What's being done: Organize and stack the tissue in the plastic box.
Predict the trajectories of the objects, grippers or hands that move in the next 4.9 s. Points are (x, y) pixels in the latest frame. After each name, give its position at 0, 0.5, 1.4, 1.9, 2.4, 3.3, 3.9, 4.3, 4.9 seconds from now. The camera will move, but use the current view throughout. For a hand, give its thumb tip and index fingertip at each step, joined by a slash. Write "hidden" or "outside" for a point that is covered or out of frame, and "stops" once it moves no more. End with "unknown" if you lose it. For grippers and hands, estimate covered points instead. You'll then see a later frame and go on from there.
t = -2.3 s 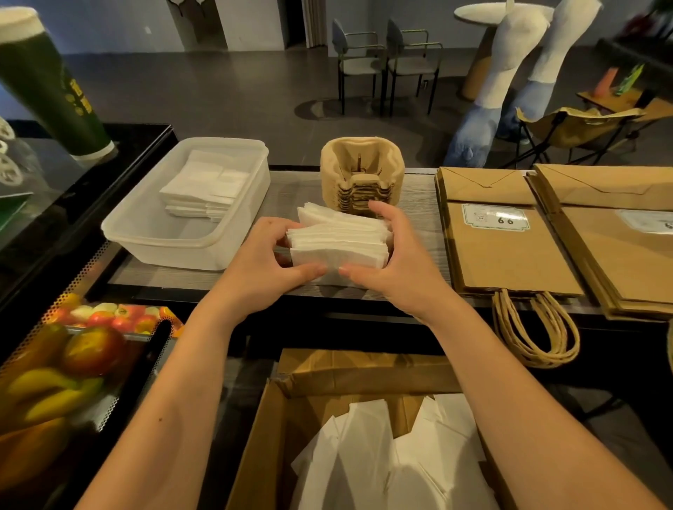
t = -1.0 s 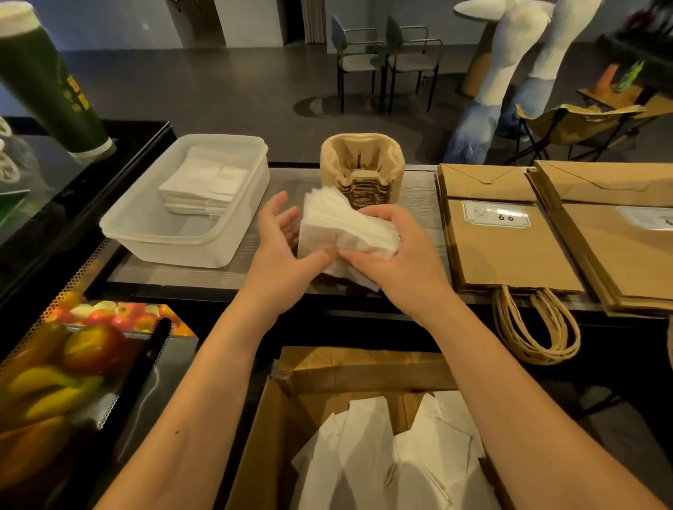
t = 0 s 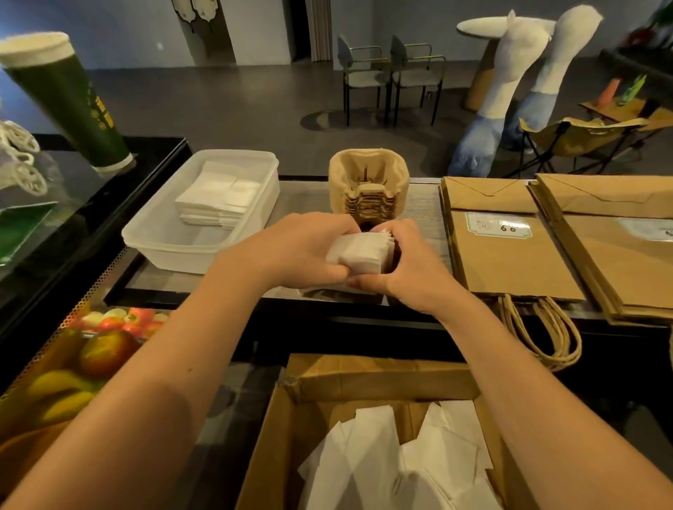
neat stack of white tissues: (357, 256) (351, 254) (341, 250) (343, 246) (344, 252) (343, 255) (336, 253) (337, 255) (342, 252)
left hand: (353, 275)/(363, 242) (344, 271)/(347, 237) (324, 279)/(305, 202) (317, 271)/(295, 224) (329, 276)/(316, 241) (332, 277)/(317, 246) (328, 282)/(301, 232) (330, 291)/(322, 257) (330, 290)/(340, 251)
right hand: (346, 281)/(365, 230) (351, 281)/(369, 227) (339, 277)/(362, 210) (346, 279)/(366, 214) (346, 282)/(364, 215) (342, 285)/(362, 216) (343, 285)/(363, 216) (342, 292)/(366, 212) (341, 294)/(367, 210)

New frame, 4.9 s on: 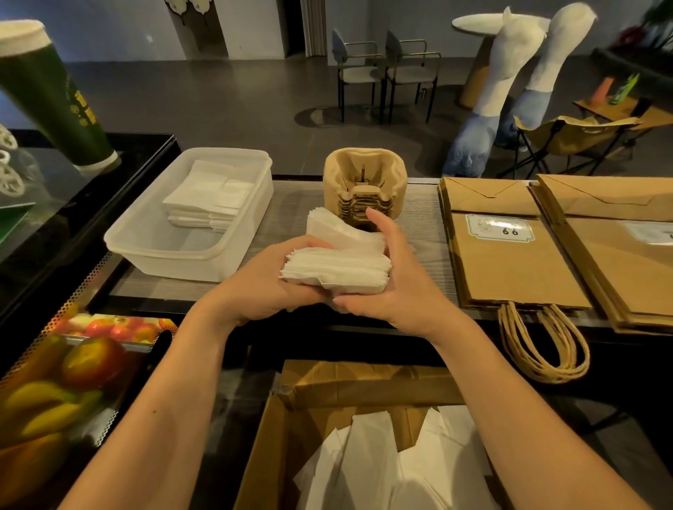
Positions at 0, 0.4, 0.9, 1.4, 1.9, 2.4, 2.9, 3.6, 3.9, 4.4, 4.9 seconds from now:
neat stack of white tissues: (340, 258) (339, 257) (346, 252) (345, 257) (347, 255) (348, 248) (346, 257) (346, 264) (322, 278) (187, 196) (202, 206)
left hand: (327, 297)/(338, 256) (333, 289)/(311, 220) (348, 279)/(317, 202) (320, 280)/(338, 221) (324, 280)/(324, 201) (342, 287)/(329, 209) (323, 282)/(329, 225) (324, 291)/(330, 236) (294, 272)/(310, 236) (150, 188)/(156, 174) (183, 205)/(174, 211)
right hand: (338, 302)/(365, 213) (345, 293)/(363, 217) (344, 283)/(369, 206) (342, 288)/(362, 226) (343, 287)/(363, 231) (339, 284)/(365, 219) (342, 282)/(358, 237) (352, 290)/(357, 241) (324, 295)/(336, 240) (218, 179)/(217, 169) (207, 185)/(205, 189)

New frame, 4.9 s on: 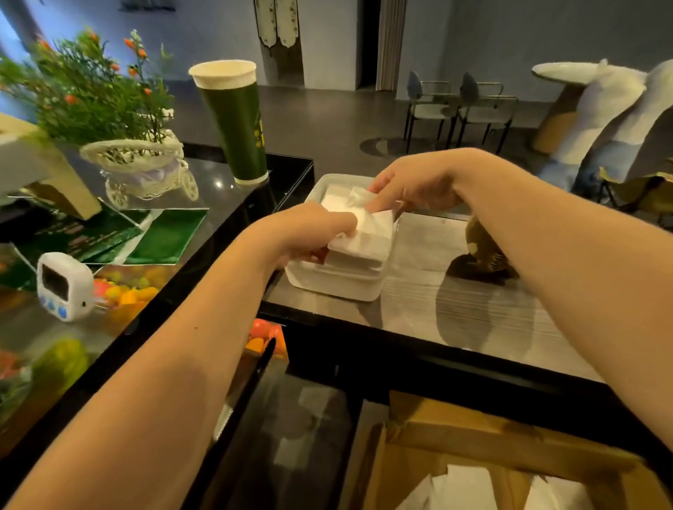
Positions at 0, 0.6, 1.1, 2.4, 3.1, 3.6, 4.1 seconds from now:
neat stack of white tissues: (363, 231) (360, 249) (361, 229) (379, 251) (366, 256) (368, 258) (378, 256)
left hand: (352, 230)/(340, 233) (349, 254)/(344, 257) (353, 223)/(349, 231) (370, 267)/(373, 264) (362, 301)/(344, 276) (341, 285)/(349, 266) (365, 284)/(373, 266)
right hand: (370, 213)/(362, 216) (360, 232)/(356, 231) (365, 208)/(358, 210) (380, 226)/(372, 228) (369, 231)/(367, 232) (378, 225)/(369, 229) (382, 229)/(373, 236)

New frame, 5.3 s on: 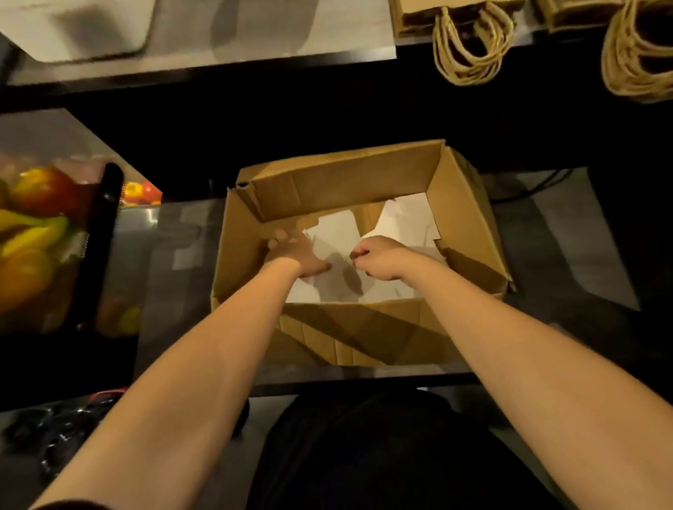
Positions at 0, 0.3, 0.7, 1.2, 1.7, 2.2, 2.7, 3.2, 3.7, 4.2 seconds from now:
loose bunch of white tissues: (332, 256) (335, 255) (322, 228) (350, 191) (353, 195) (350, 195) (359, 217) (342, 194) (347, 192) (335, 188)
left hand: (333, 263)/(296, 233) (339, 260)/(313, 235) (320, 211)/(295, 189) (352, 183)/(350, 162) (359, 204)/(353, 161) (350, 210)/(343, 153) (366, 224)/(371, 169) (347, 192)/(327, 159) (333, 165)/(322, 144) (297, 156)/(281, 141)
right hand: (356, 260)/(351, 262) (360, 263)/(351, 264) (359, 221)/(366, 228) (368, 173)/(372, 163) (389, 173)/(392, 169) (392, 178)/(389, 172) (382, 190)/(374, 181) (379, 186)/(360, 194) (361, 194)/(347, 200) (386, 196)/(366, 194)

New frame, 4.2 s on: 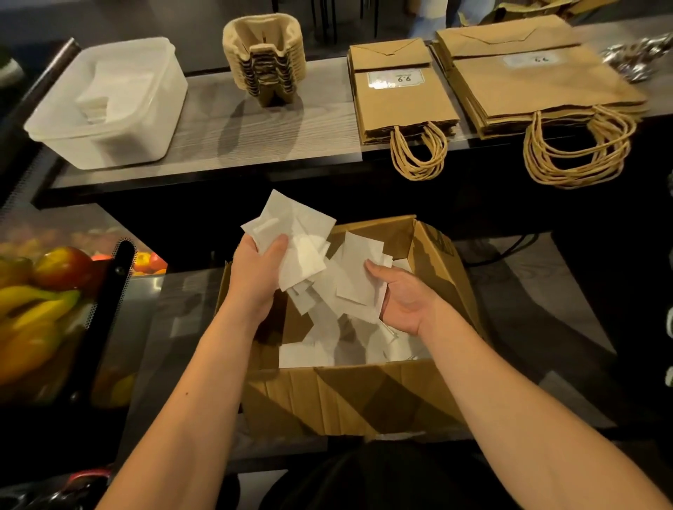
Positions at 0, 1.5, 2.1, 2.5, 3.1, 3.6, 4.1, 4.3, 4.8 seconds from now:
loose bunch of white tissues: (319, 260) (324, 284) (330, 262) (335, 255) (333, 265) (332, 280) (326, 266) (331, 266) (312, 257)
left hand: (284, 235)/(272, 222) (327, 278)/(332, 267) (335, 235)/(355, 216) (330, 245)/(333, 239) (327, 252)/(322, 250) (334, 275)/(332, 262) (324, 256)/(317, 245) (338, 252)/(324, 241) (305, 237)/(296, 227)
right hand: (364, 265)/(348, 263) (375, 239)/(342, 246) (339, 270)/(329, 262) (349, 258)/(330, 253) (373, 239)/(346, 239) (369, 248)/(345, 237) (358, 241)/(345, 247) (369, 229)/(332, 244) (370, 241)/(354, 245)

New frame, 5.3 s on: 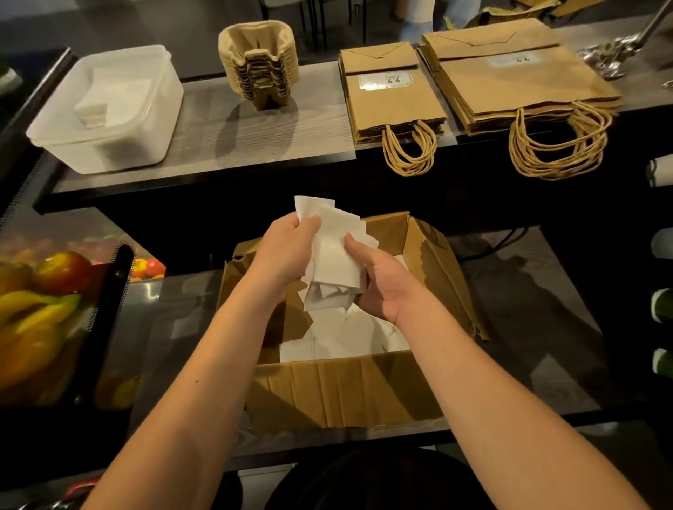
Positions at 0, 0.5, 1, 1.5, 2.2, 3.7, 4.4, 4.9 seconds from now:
loose bunch of white tissues: (333, 250) (329, 246) (329, 245) (316, 241) (313, 223) (320, 229) (342, 244) (343, 246)
left hand: (314, 211)/(319, 214) (311, 224)/(301, 207) (326, 227)/(317, 207) (304, 219)/(295, 203) (303, 186)/(303, 179) (298, 186)/(318, 188) (340, 218)/(337, 212) (344, 230)/(308, 187)
right hand: (341, 240)/(329, 244) (355, 241)/(342, 240) (372, 213)/(327, 227) (366, 226)/(342, 235) (351, 246)/(350, 244) (337, 247)/(338, 240) (360, 218)/(323, 228) (337, 250)/(326, 245)

